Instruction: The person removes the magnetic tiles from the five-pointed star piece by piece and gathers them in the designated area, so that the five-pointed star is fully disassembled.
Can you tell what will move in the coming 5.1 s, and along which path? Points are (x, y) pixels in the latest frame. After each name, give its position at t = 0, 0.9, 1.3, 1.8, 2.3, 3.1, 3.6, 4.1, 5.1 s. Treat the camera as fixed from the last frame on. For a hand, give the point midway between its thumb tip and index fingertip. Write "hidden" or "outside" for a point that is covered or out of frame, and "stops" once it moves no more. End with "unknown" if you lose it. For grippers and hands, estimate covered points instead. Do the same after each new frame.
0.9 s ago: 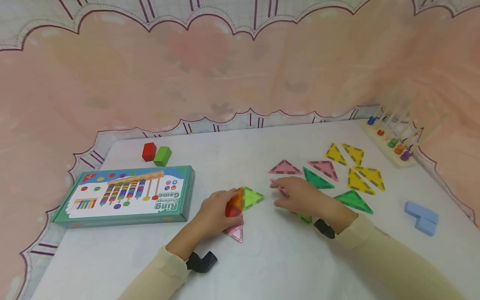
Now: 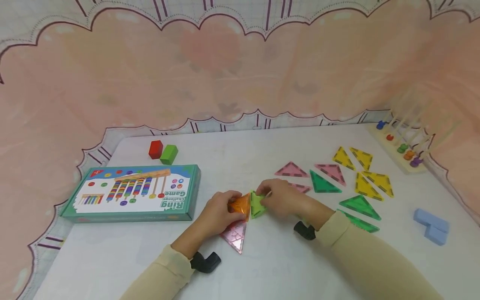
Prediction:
small light green triangular magnetic tile: (257, 206) (261, 171) stops
orange triangular magnetic tile: (242, 206) (243, 207) (243, 207) (245, 207) (254, 212) (263, 198) (263, 194) stops
red triangular magnetic tile: hidden hidden hidden (232, 218) (240, 219) (239, 219) (240, 218) (245, 221) (248, 228)
light pink triangular magnetic tile: (236, 236) (236, 236) (236, 236) (238, 237) (238, 239) (238, 239) (239, 238) (253, 238) (262, 233)
left hand: (239, 205) (239, 206) (238, 206) (232, 216) (238, 218) (237, 219) (237, 220) (234, 223) (249, 229)
right hand: (253, 198) (257, 163) (260, 164) (252, 201) (248, 211) (259, 196) (264, 186) (268, 193) (264, 225)

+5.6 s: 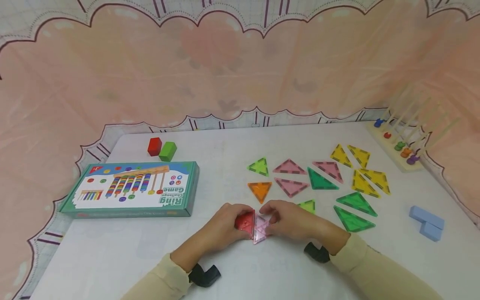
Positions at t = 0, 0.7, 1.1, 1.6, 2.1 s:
red triangular magnetic tile: (247, 223) (246, 218) (246, 216) (242, 210) (235, 192)
light pink triangular magnetic tile: (261, 228) (263, 231) (259, 237) (259, 236) (264, 238)
left hand: (248, 223) (246, 217) (245, 215) (239, 207) (231, 191)

